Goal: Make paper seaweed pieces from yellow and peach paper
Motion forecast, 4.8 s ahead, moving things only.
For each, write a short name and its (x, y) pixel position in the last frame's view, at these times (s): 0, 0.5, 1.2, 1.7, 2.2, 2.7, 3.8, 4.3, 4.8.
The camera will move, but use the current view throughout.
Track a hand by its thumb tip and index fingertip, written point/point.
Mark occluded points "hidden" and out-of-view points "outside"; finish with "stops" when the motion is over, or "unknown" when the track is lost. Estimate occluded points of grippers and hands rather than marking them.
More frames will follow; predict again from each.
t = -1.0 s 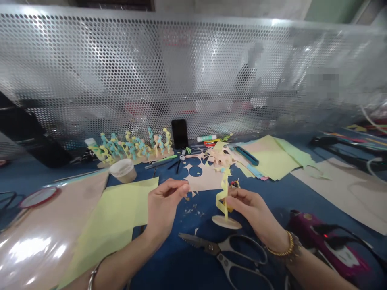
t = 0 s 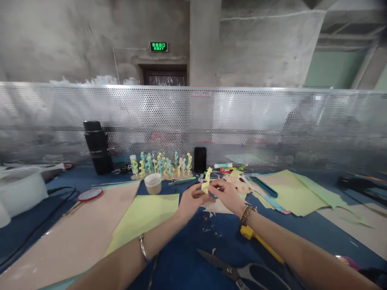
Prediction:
yellow paper seaweed on a round peach base: (206, 185) (207, 194) (209, 196) (209, 197) (209, 195) (206, 188) stops
left hand: (212, 194)/(207, 184) (213, 202)/(208, 191) (213, 205)/(211, 197) (213, 204)/(211, 197) (205, 192)/(210, 194) (204, 190)/(206, 189) (209, 197)/(205, 190) (207, 200)/(204, 187) (209, 201)/(205, 187)
right hand: (208, 186)/(207, 185) (210, 189)/(207, 180) (209, 191)/(207, 190) (208, 190)/(206, 189) (208, 191)/(206, 190) (208, 197)/(208, 197) stops

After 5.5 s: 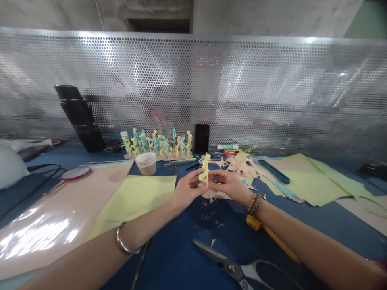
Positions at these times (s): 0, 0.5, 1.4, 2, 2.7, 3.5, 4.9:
yellow paper seaweed on a round peach base: (206, 175) (205, 176) (210, 182) (211, 178) (210, 179) (210, 179) (205, 173)
left hand: (209, 187)/(205, 169) (210, 188)/(205, 170) (213, 194)/(206, 170) (210, 188)/(208, 174) (212, 192)/(210, 185) (212, 192)/(210, 185) (209, 186)/(206, 182)
right hand: (207, 182)/(205, 177) (207, 185)/(205, 178) (209, 175)/(210, 179) (211, 173)/(213, 178) (210, 177)/(206, 172) (211, 174)/(209, 174) (208, 181)/(210, 183)

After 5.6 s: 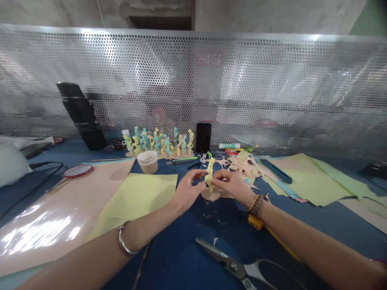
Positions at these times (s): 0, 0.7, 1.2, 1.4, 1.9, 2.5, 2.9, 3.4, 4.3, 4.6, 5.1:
yellow paper seaweed on a round peach base: (209, 178) (208, 186) (209, 181) (210, 176) (210, 177) (210, 177) (211, 177) (211, 176) (210, 178) stops
left hand: (206, 183)/(206, 173) (210, 180)/(208, 172) (207, 177)/(204, 167) (213, 187)/(206, 168) (213, 190)/(209, 172) (212, 190)/(208, 172) (211, 190)/(210, 174) (203, 187)/(206, 173) (209, 192)/(208, 174) stops
right hand: (211, 180)/(212, 182) (207, 188)/(208, 192) (210, 182)/(211, 185) (211, 179)/(211, 182) (212, 178)/(212, 179) (212, 178)/(212, 179) stops

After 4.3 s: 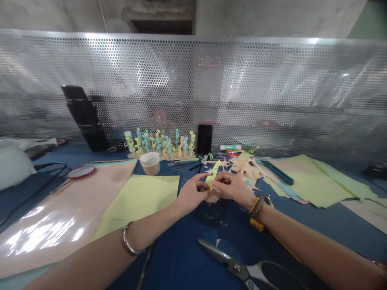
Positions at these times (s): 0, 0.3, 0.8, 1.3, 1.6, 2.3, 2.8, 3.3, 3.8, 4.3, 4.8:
yellow paper seaweed on a round peach base: (212, 180) (212, 179) (211, 180) (213, 177) (212, 178) (209, 188) (209, 186) (212, 181) (215, 177) (214, 177) (220, 170)
left hand: (212, 194)/(210, 176) (212, 193)/(210, 176) (212, 193)/(210, 176) (211, 192)/(210, 175) (213, 189)/(210, 174) (210, 178)/(209, 173) (204, 174)/(209, 172) (207, 177)/(208, 169) (213, 190)/(213, 189) (212, 190)/(213, 190) (209, 182)/(209, 182)
right hand: (212, 182)/(213, 183) (212, 182)/(214, 183) (212, 182)/(213, 183) (213, 181)/(214, 183) (212, 181)/(213, 184) (208, 189)/(211, 192) (209, 189)/(212, 192) (212, 182)/(214, 185) (215, 178)/(217, 181) (214, 180)/(216, 183) (219, 171)/(219, 171)

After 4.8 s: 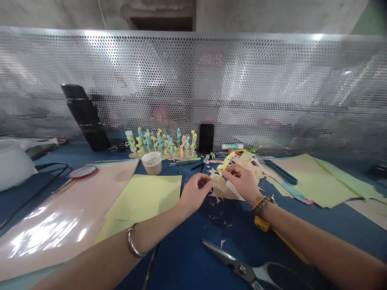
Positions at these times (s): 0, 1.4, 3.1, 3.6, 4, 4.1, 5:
yellow paper seaweed on a round peach base: (223, 170) (166, 148) hidden hidden hidden hidden hidden
peach paper sheet with circular cutouts: (229, 190) (229, 190) (229, 190) (229, 190) (241, 187) (241, 187) (259, 206)
left hand: (212, 183)/(212, 182) (215, 191)/(217, 189) (220, 196)/(223, 195) (216, 184)/(205, 177) (216, 180)/(213, 177) (216, 181)/(214, 177) (212, 179)/(210, 182)
right hand: (222, 171)/(222, 171) (166, 153)/(167, 150) outside (247, 269)/(247, 269) (248, 271)/(247, 272) (248, 271)/(247, 272) (258, 226)/(244, 210)

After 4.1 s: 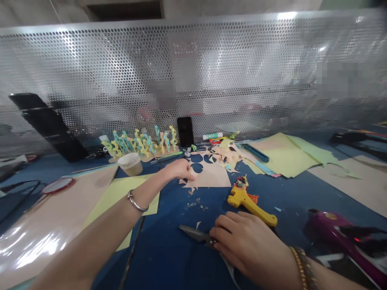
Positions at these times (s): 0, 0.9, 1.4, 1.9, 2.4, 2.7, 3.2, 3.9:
peach paper sheet with circular cutouts: (210, 174) (194, 189) (209, 195) (215, 181) (180, 169) (181, 171) (185, 171) (177, 168)
large grey-handled scissors: (209, 239) (209, 239) (209, 239) (209, 239) (209, 239) (209, 239) (223, 246) (230, 200)
left hand: (195, 172)/(193, 169) (178, 171)/(178, 174) (184, 178)/(185, 177) (185, 197)/(205, 183) (180, 174)/(179, 173) (180, 177)/(180, 174) (182, 177)/(182, 175) (176, 176)/(177, 178)
right hand: (216, 245)/(216, 245) (219, 205)/(216, 193) (226, 190)/(217, 188) (233, 181)/(226, 176) (229, 195)/(223, 191) (231, 231)/(236, 235) (252, 270)/(248, 253) (229, 245)/(225, 229)

